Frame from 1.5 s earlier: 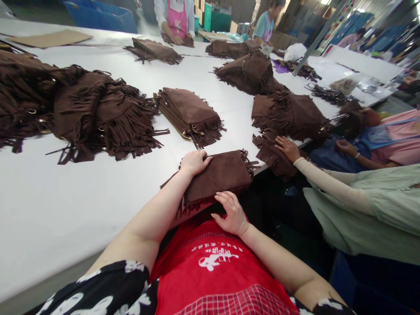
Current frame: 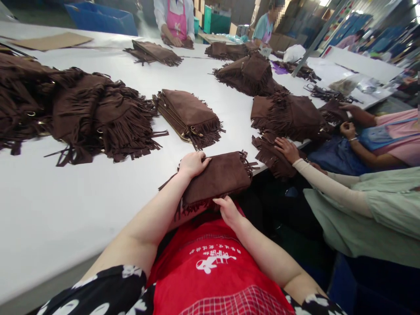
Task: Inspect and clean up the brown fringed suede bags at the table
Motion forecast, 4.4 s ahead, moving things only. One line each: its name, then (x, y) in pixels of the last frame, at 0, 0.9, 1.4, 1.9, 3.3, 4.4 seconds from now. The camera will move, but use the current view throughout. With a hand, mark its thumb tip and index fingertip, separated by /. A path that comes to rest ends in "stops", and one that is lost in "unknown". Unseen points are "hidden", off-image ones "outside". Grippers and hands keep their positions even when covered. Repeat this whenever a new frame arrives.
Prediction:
right hand: (215, 199)/(215, 195) (216, 199)/(215, 195) (215, 206)/(213, 206) (219, 204)/(217, 202) (218, 199)/(216, 201) (224, 199)/(224, 196)

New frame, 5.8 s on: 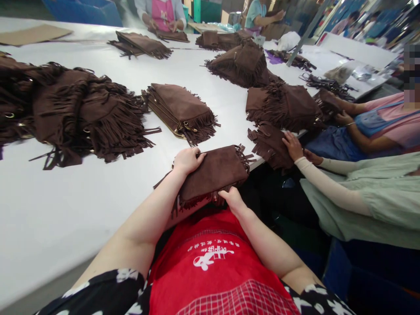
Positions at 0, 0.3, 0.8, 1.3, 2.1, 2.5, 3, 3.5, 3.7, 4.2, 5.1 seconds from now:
right hand: (217, 193)/(217, 192) (219, 191)/(216, 195) (217, 202)/(215, 206) (227, 188)/(227, 187) (228, 204)/(227, 198) unknown

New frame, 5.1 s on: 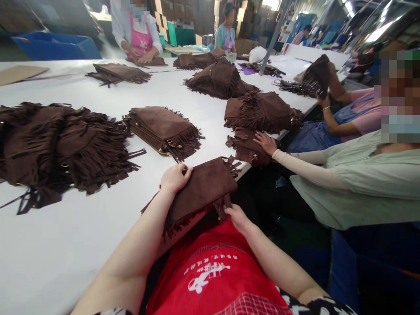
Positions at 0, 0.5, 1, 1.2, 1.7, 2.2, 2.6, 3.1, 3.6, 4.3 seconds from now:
stack of brown fringed suede bags: (200, 189) (200, 188) (187, 188) stops
left hand: (192, 169)/(187, 171) (192, 169)/(187, 173) (182, 167)/(177, 165) (184, 169)/(181, 164) stops
right hand: (223, 211)/(220, 210) (226, 196)/(225, 190) (222, 220)/(220, 220) (224, 213)/(223, 206) (206, 203)/(207, 205) (206, 202)/(210, 208) (219, 212)/(219, 212) (214, 197)/(212, 197) (222, 215)/(221, 213) (211, 198)/(210, 201)

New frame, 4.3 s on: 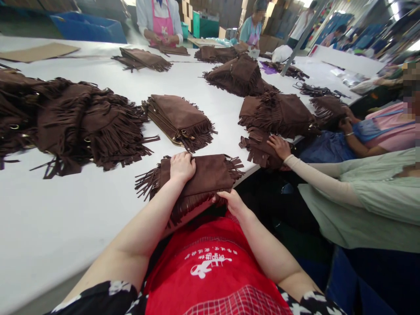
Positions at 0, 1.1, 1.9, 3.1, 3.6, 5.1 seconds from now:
right hand: (218, 193)/(216, 195) (216, 195)/(215, 198) (218, 194)/(219, 201) (223, 194)/(221, 189) (219, 206)/(217, 208) (218, 202)/(216, 204)

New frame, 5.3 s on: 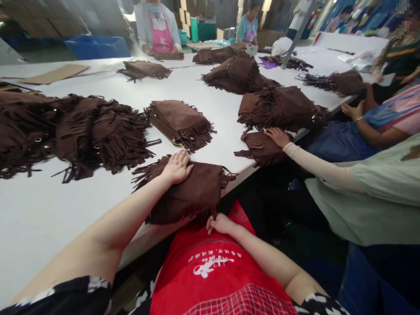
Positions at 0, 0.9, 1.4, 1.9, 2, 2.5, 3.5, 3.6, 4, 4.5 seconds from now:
left hand: (193, 166)/(190, 159) (201, 161)/(195, 149) (196, 167)/(184, 155) stops
right hand: (210, 221)/(208, 225) (225, 221)/(221, 223) (211, 205)/(209, 199) (225, 222)/(219, 222) (228, 220)/(223, 215) (212, 205)/(210, 206) (217, 217)/(213, 220) (219, 218)/(214, 218) (201, 214)/(198, 215) (220, 202)/(220, 192)

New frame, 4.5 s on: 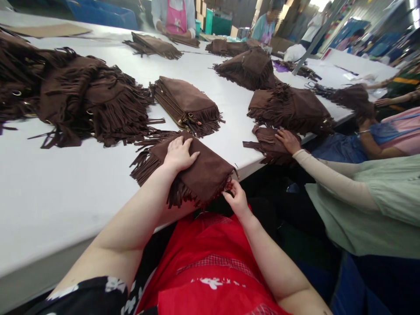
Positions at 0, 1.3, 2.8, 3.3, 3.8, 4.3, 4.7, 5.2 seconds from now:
stack of brown fringed suede bags: (188, 168) (187, 168) (199, 166) (197, 161) stops
left hand: (198, 152)/(190, 139) (198, 153)/(190, 140) (206, 154)/(203, 144) (202, 157)/(195, 143) stops
right hand: (223, 193)/(223, 183) (218, 189)/(216, 188) (224, 179)/(220, 175) (219, 200)/(217, 202) (216, 188)/(215, 185) (224, 194)/(223, 196) (230, 204)/(227, 201) (225, 187)/(225, 190)

